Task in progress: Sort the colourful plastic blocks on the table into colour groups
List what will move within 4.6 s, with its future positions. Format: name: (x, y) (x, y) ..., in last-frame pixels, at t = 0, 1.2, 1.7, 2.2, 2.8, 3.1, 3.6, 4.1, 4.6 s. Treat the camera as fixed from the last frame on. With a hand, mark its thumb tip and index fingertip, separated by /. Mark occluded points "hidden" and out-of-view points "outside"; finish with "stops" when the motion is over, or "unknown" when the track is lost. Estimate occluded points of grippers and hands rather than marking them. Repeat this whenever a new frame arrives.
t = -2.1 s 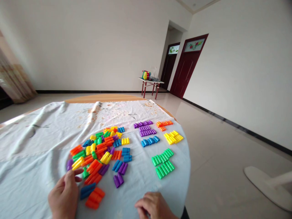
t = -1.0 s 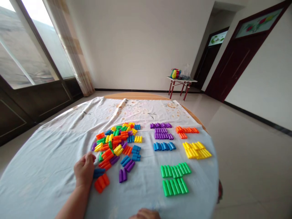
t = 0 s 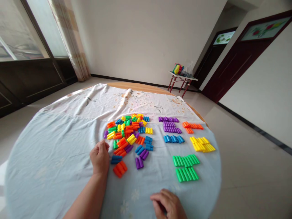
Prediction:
blue plastic block: (116, 159) hidden (148, 171) (147, 168) (163, 154) (170, 145) stops
right hand: (158, 200)/(153, 201) (113, 161)/(111, 156) (152, 176)/(146, 171) (149, 177)/(147, 166) (165, 160)/(163, 153) (173, 149)/(170, 144) (174, 149)/(170, 146) (164, 152)/(160, 149) (138, 172)/(139, 160)

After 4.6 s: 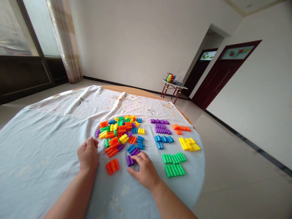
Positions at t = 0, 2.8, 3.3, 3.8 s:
purple plastic block: (130, 160) (159, 129) stops
right hand: (129, 169)/(130, 157) (164, 130)/(163, 128) (160, 131)/(158, 129) (161, 129)/(158, 127)

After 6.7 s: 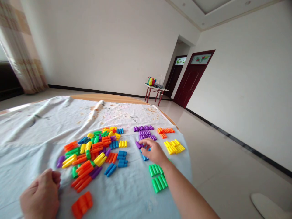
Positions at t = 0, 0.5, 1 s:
purple plastic block: (140, 145) (148, 137) (148, 136)
right hand: (143, 149)/(139, 143) (150, 139)/(147, 136) (149, 137)/(145, 134)

